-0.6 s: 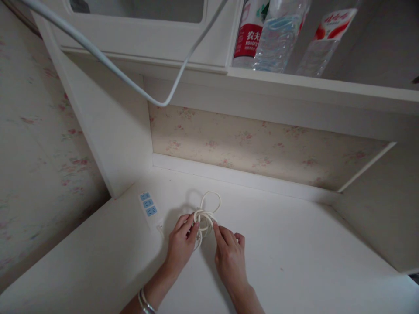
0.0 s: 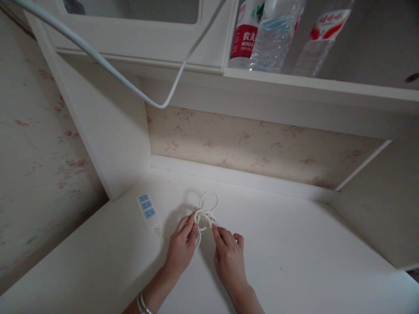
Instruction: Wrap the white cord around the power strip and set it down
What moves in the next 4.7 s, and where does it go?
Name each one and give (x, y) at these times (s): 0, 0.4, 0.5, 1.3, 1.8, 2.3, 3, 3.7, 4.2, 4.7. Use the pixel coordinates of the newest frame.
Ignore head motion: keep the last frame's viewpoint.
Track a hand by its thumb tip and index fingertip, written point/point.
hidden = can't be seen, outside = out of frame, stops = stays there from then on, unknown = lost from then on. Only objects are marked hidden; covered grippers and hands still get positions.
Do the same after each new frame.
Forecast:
white power strip cord with plug: (204, 217) (204, 220) (204, 220) (209, 223) (204, 221) (207, 224) (209, 226) (211, 225) (212, 222) (217, 222)
left hand: (195, 225)/(198, 213) (195, 223)/(197, 211) (196, 223)/(199, 213) (202, 226)/(207, 222) (195, 221)/(197, 217) (200, 227)/(205, 224) (202, 230)/(207, 226) (207, 239)/(210, 245) (198, 226)/(199, 232) (208, 243)/(211, 246)
right hand: (223, 244)/(210, 226) (224, 243)/(214, 220) (225, 243)/(214, 220) (218, 240)/(208, 225) (216, 236)/(217, 225) (214, 239)/(213, 231) (213, 238)/(212, 227) (216, 234)/(219, 238) (231, 223)/(228, 230) (234, 220)/(230, 223)

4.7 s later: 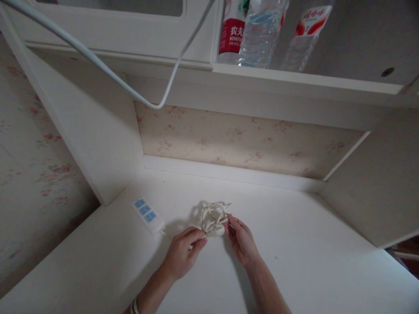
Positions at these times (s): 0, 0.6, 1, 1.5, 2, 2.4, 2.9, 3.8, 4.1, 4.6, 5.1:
white power strip cord with plug: (213, 219) (213, 215) (212, 215) (212, 207) (210, 204) (208, 209) (212, 206) (200, 214) (193, 215) (197, 215) (196, 216)
left hand: (205, 240)/(208, 243) (210, 261)/(218, 255) (194, 245)/(208, 237) (190, 232)/(198, 228) (185, 227)/(192, 224) (186, 233)/(194, 231) (189, 235)/(195, 235) (192, 222)/(194, 216) (184, 218)/(185, 221) (190, 221)/(191, 224) (197, 226)/(198, 227)
right hand: (229, 216)/(226, 219) (220, 227)/(218, 235) (206, 251)/(200, 249) (229, 240)/(222, 238) (253, 234)/(245, 227) (239, 228)/(235, 225) (242, 218)/(238, 217) (226, 226)/(222, 221) (220, 228)/(220, 225) (222, 224)/(221, 222) (214, 229)/(211, 224)

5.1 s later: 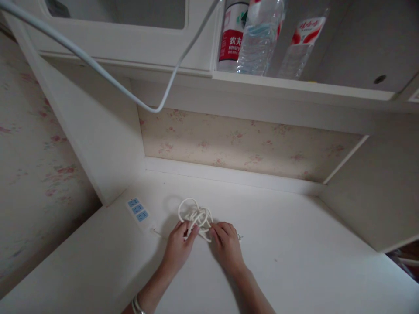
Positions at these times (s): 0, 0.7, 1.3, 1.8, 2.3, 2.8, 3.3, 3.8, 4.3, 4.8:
left hand: (197, 227)/(198, 228) (188, 220)/(187, 220) (189, 220)/(190, 220) (197, 225)/(201, 227) (205, 233)/(210, 232) (204, 236)/(207, 235) (206, 237)/(210, 234) (200, 230)/(201, 221) (189, 228)/(191, 212) (183, 217)/(182, 211)
right hand: (214, 231)/(210, 226) (238, 236)/(240, 219) (229, 234)/(228, 225) (210, 230)/(209, 223) (207, 232)/(213, 216) (213, 240)/(209, 221) (208, 236)/(208, 221) (221, 226)/(219, 216) (274, 216)/(263, 217) (286, 220)/(274, 221)

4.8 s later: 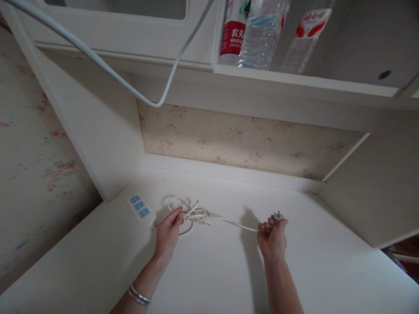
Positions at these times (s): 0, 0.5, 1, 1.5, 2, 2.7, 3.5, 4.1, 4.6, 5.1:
white power strip cord with plug: (194, 214) (191, 212) (190, 209) (204, 227) (201, 239) (197, 238) (197, 241) (186, 237) (196, 239) (206, 235)
left hand: (183, 213)/(182, 207) (178, 213)/(177, 207) (175, 213)/(173, 207) (184, 217)/(182, 214) (195, 223)/(194, 221) (192, 219)/(188, 216) (192, 219)/(193, 220) (192, 226)/(190, 221) (186, 222)/(193, 222) (192, 232)/(202, 227)
right hand: (285, 216)/(273, 217) (263, 220)/(256, 228) (233, 221)/(234, 232) unknown

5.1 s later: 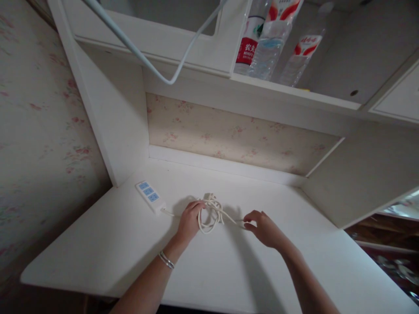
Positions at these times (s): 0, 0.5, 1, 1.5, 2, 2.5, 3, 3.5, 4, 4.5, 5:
white power strip cord with plug: (211, 214) (209, 206) (211, 213) (210, 211) (214, 212) (211, 209) (212, 209) (210, 208) (210, 207) (211, 203) (222, 212)
left hand: (199, 212)/(208, 208) (200, 213)/(209, 210) (198, 211)/(208, 201) (194, 207)/(203, 200) (198, 213)/(208, 208) (196, 208)/(200, 200) (197, 206)/(195, 200) (194, 203)/(191, 197) (196, 204)/(192, 197) (202, 204)/(198, 198) (197, 203)/(201, 202)
right hand: (246, 222)/(242, 222) (208, 218)/(207, 208) (228, 218)/(220, 216) (245, 223)/(242, 224) (241, 207)/(246, 212) (265, 193)/(267, 195) (274, 197)/(270, 198) (281, 210)/(276, 204) (244, 203)/(241, 203) (222, 204)/(220, 200) (229, 203)/(226, 200)

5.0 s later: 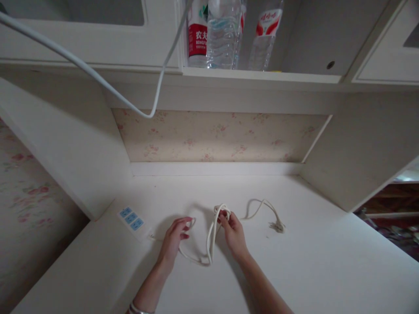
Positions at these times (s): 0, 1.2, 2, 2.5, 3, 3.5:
white power strip cord with plug: (215, 227) (213, 237) (195, 230) (187, 234) (192, 241) (196, 245)
left hand: (185, 223)/(191, 219) (199, 227)/(202, 226) (192, 222)/(191, 222) (192, 221)/(190, 221) unknown
right hand: (221, 215)/(218, 211) (209, 224)/(206, 223) (217, 225)/(212, 221) (220, 226)/(216, 228) (210, 228)/(205, 228) (219, 228)/(213, 222)

